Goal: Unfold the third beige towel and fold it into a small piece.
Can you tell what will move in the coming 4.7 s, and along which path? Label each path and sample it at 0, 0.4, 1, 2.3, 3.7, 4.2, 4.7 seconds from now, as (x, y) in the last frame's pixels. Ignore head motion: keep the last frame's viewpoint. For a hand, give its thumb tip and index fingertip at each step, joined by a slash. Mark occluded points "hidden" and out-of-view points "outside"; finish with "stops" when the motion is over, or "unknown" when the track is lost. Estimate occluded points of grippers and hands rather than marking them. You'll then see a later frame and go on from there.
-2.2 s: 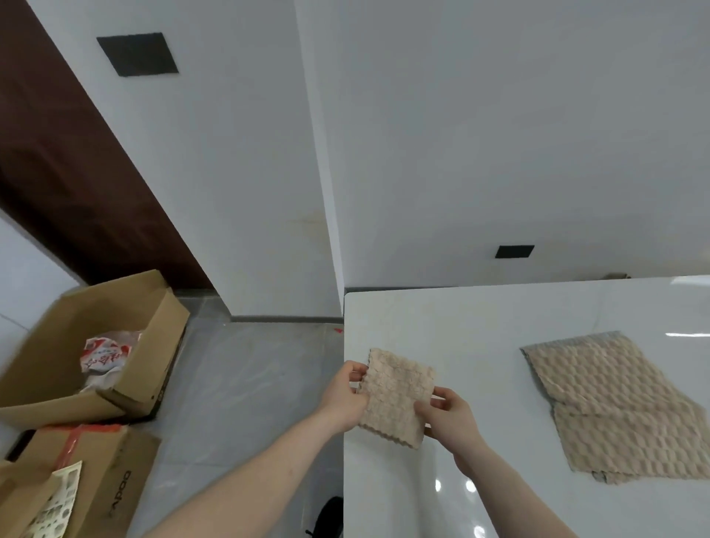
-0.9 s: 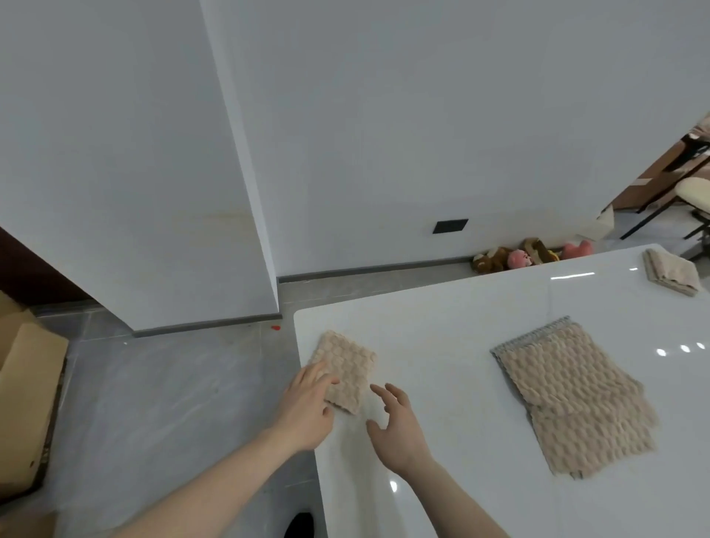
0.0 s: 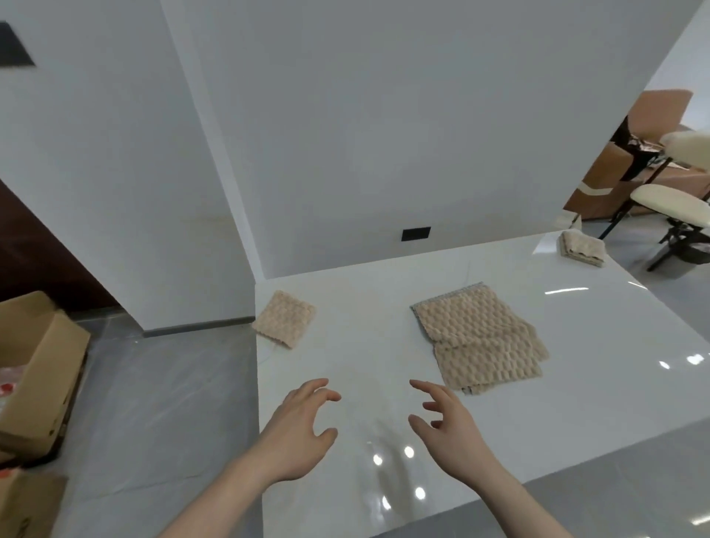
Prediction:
beige textured towel: (481, 339) (481, 339) (481, 339) (481, 339) (496, 356) (498, 366) (532, 370)
left hand: (333, 425)/(341, 394) (403, 431)/(407, 401) (520, 433)/(506, 402) (509, 397)/(502, 380) (495, 421)/(507, 419) (496, 420)/(503, 415) (556, 424)/(567, 415)
right hand: (413, 416)/(409, 381) (490, 423)/(487, 389) (589, 408)/(572, 379) (568, 374)/(554, 355) (559, 381)/(559, 386) (559, 399)/(565, 391) (631, 391)/(619, 391)

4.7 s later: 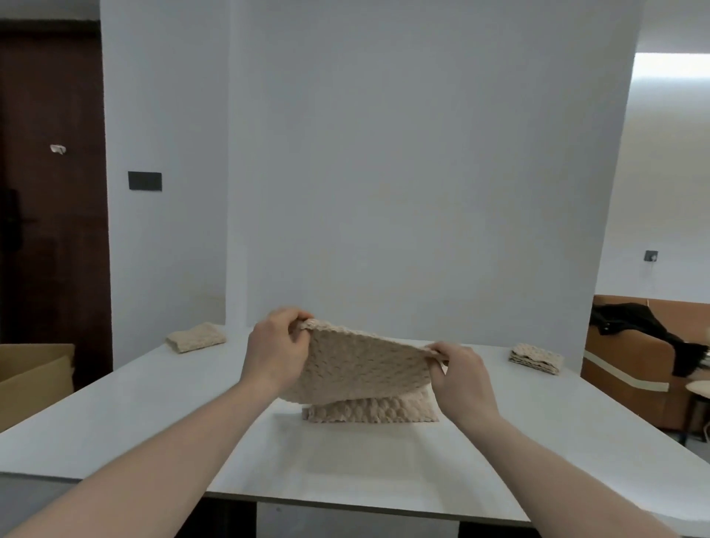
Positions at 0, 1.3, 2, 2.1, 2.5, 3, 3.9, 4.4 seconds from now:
beige textured towel: (361, 364) (365, 454) (367, 442) (368, 445) (367, 456) (368, 457) (373, 454) (360, 455)
left hand: (301, 330)/(314, 322) (303, 371)/(307, 388) (294, 380)/(312, 380) (292, 388)/(311, 389) (285, 444)/(304, 450) (320, 429)/(323, 433) (372, 457)/(358, 424) (307, 423)/(289, 408)
right hand: (436, 363)/(421, 359) (436, 384)/(422, 382) (440, 401)/(424, 399) (443, 413)/(429, 411) (454, 471)/(439, 470) (415, 449)/(415, 449) (388, 453)/(398, 423) (416, 428)/(428, 418)

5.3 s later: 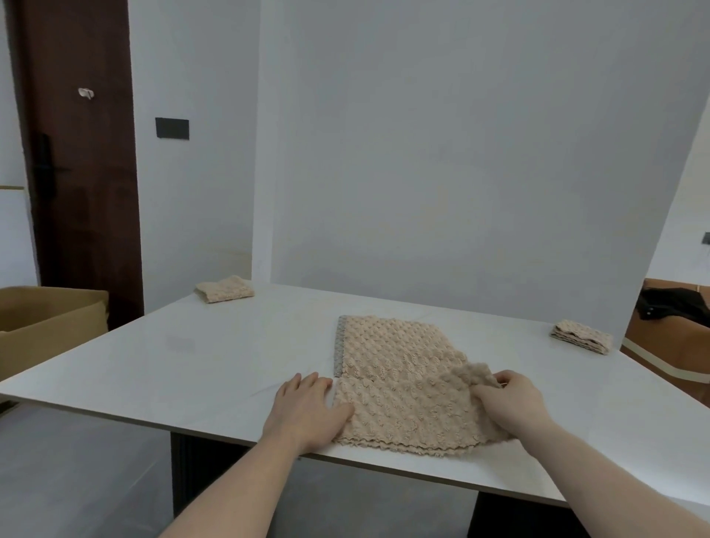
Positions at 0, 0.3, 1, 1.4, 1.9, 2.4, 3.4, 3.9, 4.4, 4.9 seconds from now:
beige textured towel: (408, 412) (399, 411) (369, 411) (370, 408) (372, 411) (369, 412) (377, 412) (415, 357) (547, 326) (612, 316)
left hand: (349, 401)/(329, 374) (349, 395)/(331, 375) (335, 384)/(337, 403) (349, 390)/(341, 400) (355, 404)/(363, 375) (343, 392)/(353, 395) (351, 404)/(346, 388) (381, 330)/(369, 303) (525, 310)/(499, 297) (611, 300)/(585, 295)
right hand: (476, 389)/(482, 390) (444, 357)/(457, 351) (377, 381)/(378, 361) (406, 404)/(397, 380) (397, 410)/(394, 382) (398, 411)/(402, 381) (402, 418)/(412, 375) (455, 348)/(447, 340) (599, 301)/(586, 297) (657, 290)/(639, 288)

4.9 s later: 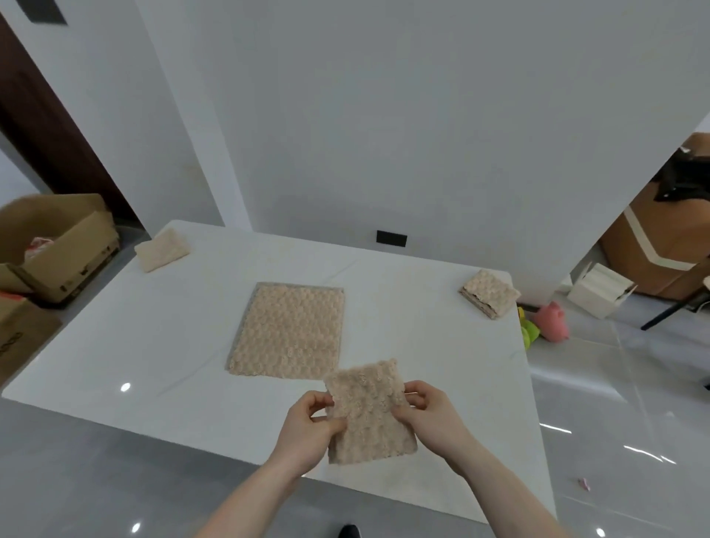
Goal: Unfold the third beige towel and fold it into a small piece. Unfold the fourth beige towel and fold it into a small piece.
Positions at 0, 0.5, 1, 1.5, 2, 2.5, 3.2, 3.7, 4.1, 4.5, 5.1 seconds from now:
beige textured towel: (369, 412) (394, 396) (466, 377) (503, 361) (500, 357) (494, 353) stops
left hand: (343, 426)/(337, 409) (371, 411)/(362, 395) (452, 360)/(448, 356) (492, 341)/(496, 332) (490, 341)/(484, 324) (463, 363)/(456, 348) (359, 421)/(358, 397) (302, 451)/(302, 425) (236, 411)/(241, 390) (193, 394)/(202, 376) (220, 374)/(237, 356)
right hand: (396, 412)/(392, 399) (421, 387)/(416, 377) (492, 377)/(493, 374) (525, 372)/(528, 373) (521, 367)/(524, 371) (510, 368)/(503, 365) (423, 415)/(416, 397) (384, 427)/(375, 408) (306, 393)/(304, 374) (262, 391)/(263, 374) (284, 389)/(287, 370)

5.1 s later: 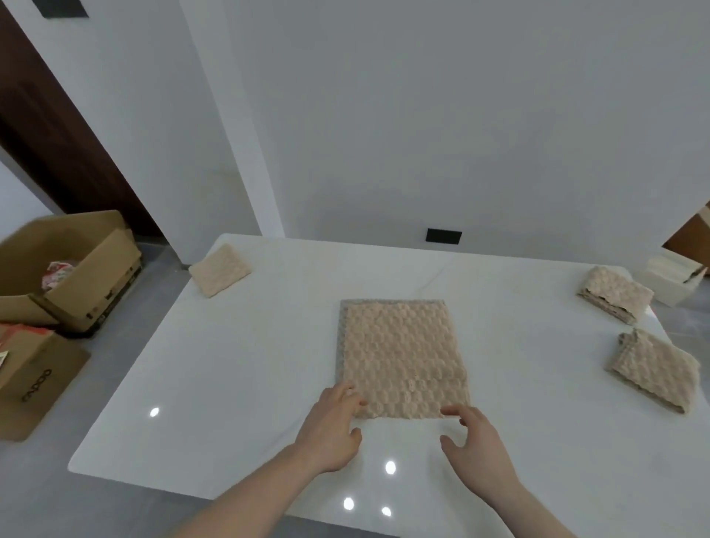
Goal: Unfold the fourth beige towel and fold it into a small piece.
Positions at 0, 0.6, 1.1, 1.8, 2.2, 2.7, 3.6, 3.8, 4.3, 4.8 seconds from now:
beige textured towel: (403, 358) (403, 358) (402, 362) (400, 359) (399, 367) (398, 373) (395, 441) (401, 459) (402, 456) (403, 437)
left hand: (356, 427)/(367, 399) (363, 429)/(367, 403) (356, 427)/(361, 404) (345, 404)/(345, 405) (344, 415)/(344, 417) (345, 418)/(345, 419) (278, 492)/(280, 497) (277, 511)/(276, 514) (315, 469)/(316, 470) (336, 422)/(340, 420)
right hand: (445, 441)/(439, 414) (427, 428)/(428, 415) (439, 435)/(435, 419) (450, 419)/(444, 419) (459, 423)/(455, 425) (446, 437)/(440, 430) (507, 523)/(503, 516) outside (478, 489)/(483, 492) (472, 446)/(467, 446)

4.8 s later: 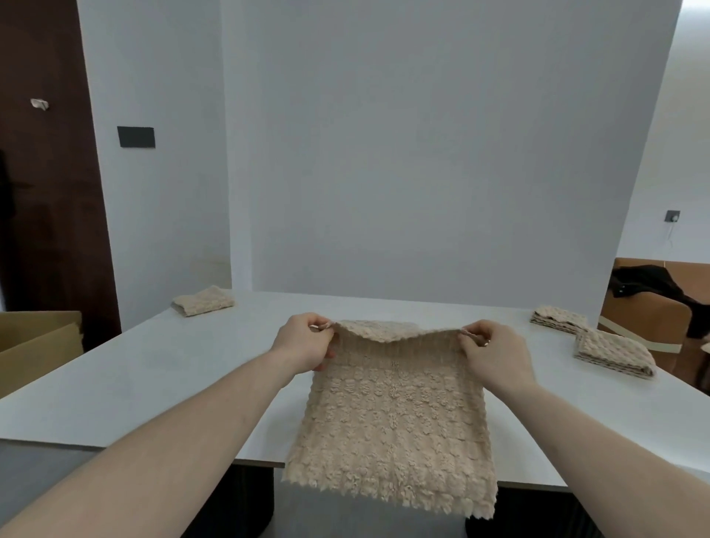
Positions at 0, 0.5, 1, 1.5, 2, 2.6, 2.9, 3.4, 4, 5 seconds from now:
beige textured towel: (396, 416) (394, 409) (393, 434) (387, 437) (398, 434) (401, 417) (391, 419) (380, 418) (383, 417) (349, 415)
left hand: (331, 325)/(334, 328) (315, 344)/(326, 336) (298, 403)/(318, 389) (292, 442)/(312, 445) (379, 423)/(376, 398) (392, 418)/(378, 387) (368, 412)/(357, 384) (317, 400)/(308, 384) (319, 402)/(309, 383) (322, 382)/(316, 402)
right hand: (463, 336)/(459, 337) (463, 343)/(455, 345) (476, 406)/(467, 406) (478, 470)/(471, 469) (423, 422)/(432, 404) (418, 413)/(430, 384) (419, 414)/(429, 385) (452, 396)/(462, 401) (436, 378)/(446, 376) (366, 380)/(361, 370)

